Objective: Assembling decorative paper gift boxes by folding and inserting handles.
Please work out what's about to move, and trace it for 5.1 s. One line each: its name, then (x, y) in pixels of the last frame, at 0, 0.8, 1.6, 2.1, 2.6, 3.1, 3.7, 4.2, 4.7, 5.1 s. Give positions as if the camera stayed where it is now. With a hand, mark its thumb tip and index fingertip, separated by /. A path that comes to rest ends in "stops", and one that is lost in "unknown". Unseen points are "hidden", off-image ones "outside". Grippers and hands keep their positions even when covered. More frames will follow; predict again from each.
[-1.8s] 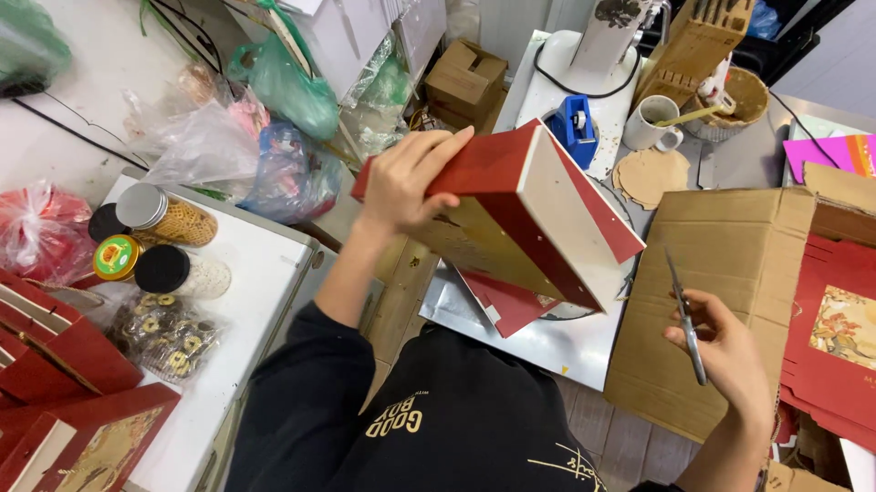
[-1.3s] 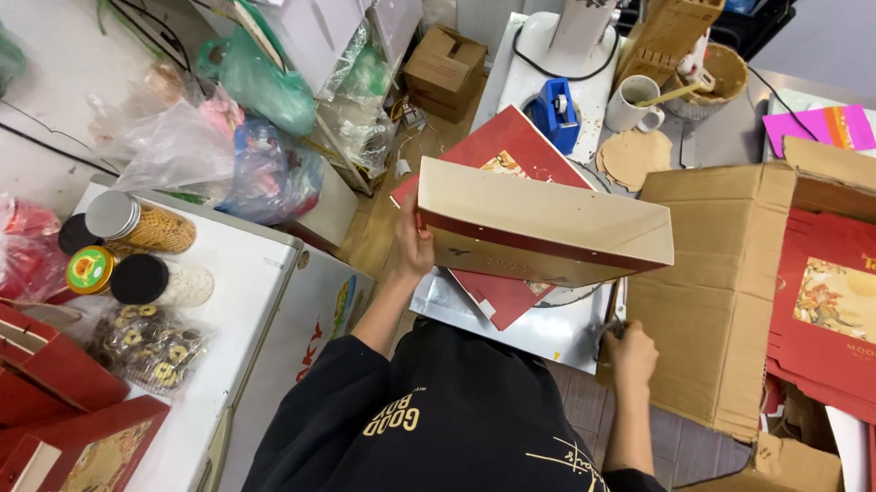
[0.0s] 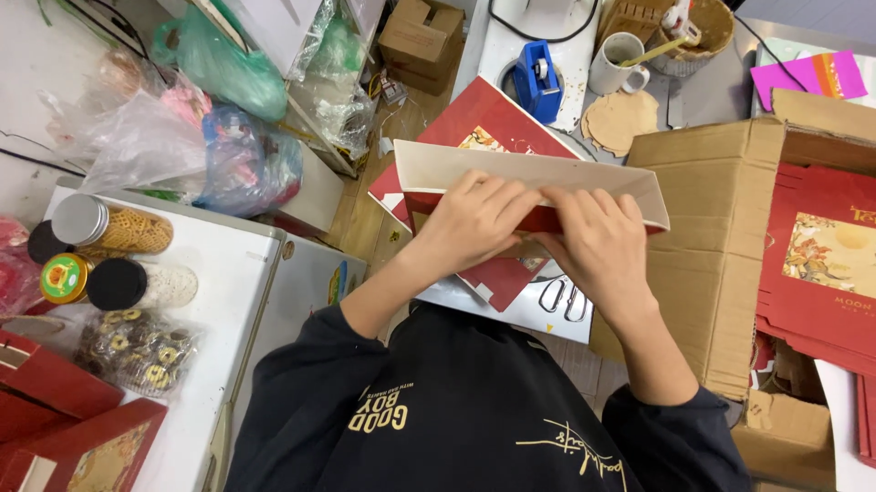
red paper gift bag: (528, 202) (521, 195) (521, 203) (516, 209) (523, 207) (538, 204) (571, 219) (573, 230) (516, 249) (527, 259)
left hand: (519, 240)/(533, 199) (508, 227)/(518, 177) (473, 227)/(471, 178) (457, 220)/(482, 163) (468, 225)/(486, 182) (466, 221)/(474, 185) (491, 264)/(483, 236) (503, 277)/(499, 246) (507, 285)/(509, 216) (517, 291)/(507, 231)
right hand: (534, 236)/(553, 182) (517, 234)/(530, 172) (481, 227)/(488, 170) (472, 235)/(472, 191) (489, 242)/(482, 196) (484, 254)/(480, 195) (504, 249)/(512, 218) (512, 269)/(524, 250) (531, 267)/(554, 241) (536, 248)/(552, 234)

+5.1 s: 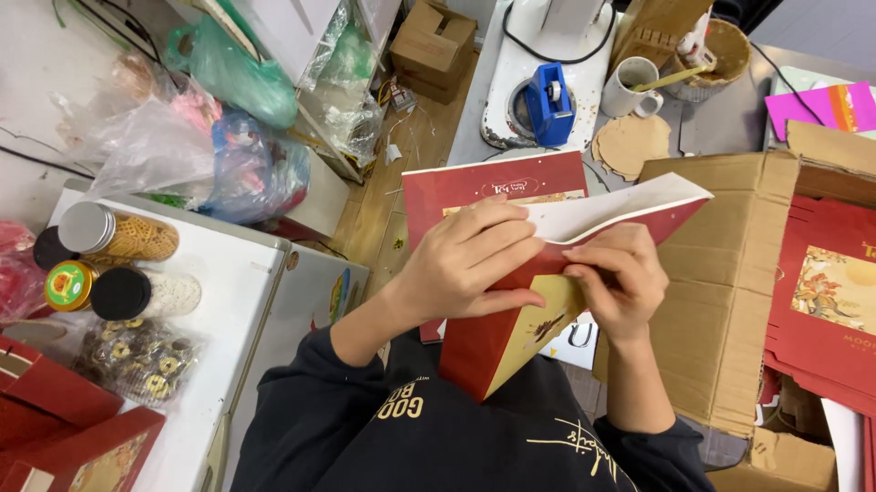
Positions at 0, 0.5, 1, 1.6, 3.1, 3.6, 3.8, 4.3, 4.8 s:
red paper gift bag: (554, 271) (540, 269) (513, 248) (536, 248) (547, 185) (568, 190) stops
left hand: (544, 302)/(538, 242) (515, 282)/(497, 252) (472, 334)/(498, 230) (535, 303)/(546, 242) (585, 236)/(600, 219) (529, 205)/(548, 143) (531, 201)/(537, 146) (532, 204)/(512, 191) (494, 198)/(497, 173)
right hand: (562, 259)/(579, 246) (521, 277)/(541, 247) (588, 301)/(552, 268) (587, 289)/(593, 267) (597, 255)/(615, 236) (614, 238)/(627, 226) (602, 247)/(626, 228) (612, 227)/(624, 232) (601, 225)/(614, 217)

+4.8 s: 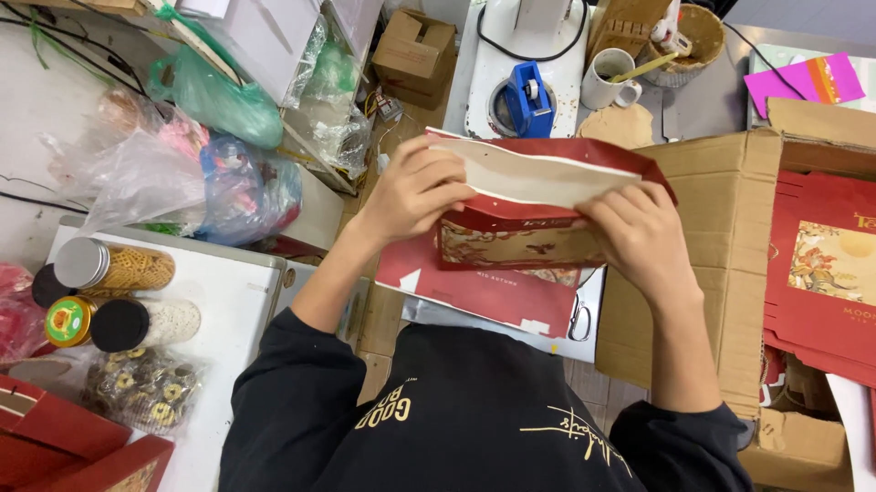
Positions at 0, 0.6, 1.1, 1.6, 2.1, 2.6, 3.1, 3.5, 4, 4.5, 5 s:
red paper gift bag: (537, 198) (562, 229) (570, 234) (572, 228) (590, 242) (532, 216) (497, 213) (493, 213) (505, 207) (562, 214) (509, 235)
left hand: (465, 211)/(465, 186) (491, 277)/(508, 238) (498, 263)/(507, 251) (499, 281)/(504, 255) (518, 297)/(522, 274) (502, 317)/(526, 270) (450, 268)/(468, 239) (447, 265)/(436, 260) (495, 295)/(479, 284) (472, 262)/(464, 255) (415, 233)/(394, 220)
right hand: (574, 226)/(585, 217) (524, 277)/(525, 263) (528, 274)/(536, 265) (545, 266)/(550, 263) (524, 295)/(541, 286) (544, 318)/(544, 287) (539, 291)/(562, 274) (543, 286)/(569, 286) (514, 301)/(534, 291) (508, 279)/(529, 277) (606, 269)/(622, 261)

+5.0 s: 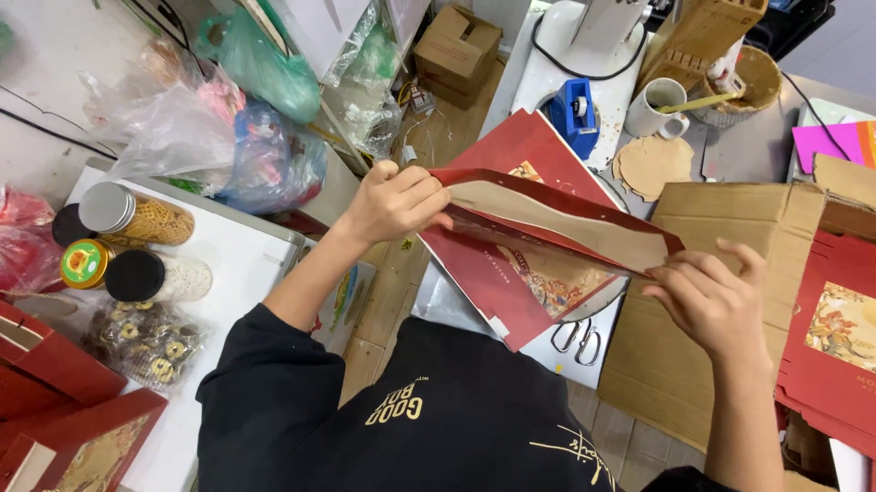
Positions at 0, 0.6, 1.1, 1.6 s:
red paper gift bag: (550, 232) (540, 234) (506, 244) (514, 254)
left hand: (457, 214)/(439, 198) (472, 179)/(457, 163) (466, 123)/(464, 112) (487, 105)/(500, 133)
right hand: (640, 282)/(658, 278) (597, 217)/(609, 186) (530, 235)/(538, 229) (512, 219)/(491, 177)

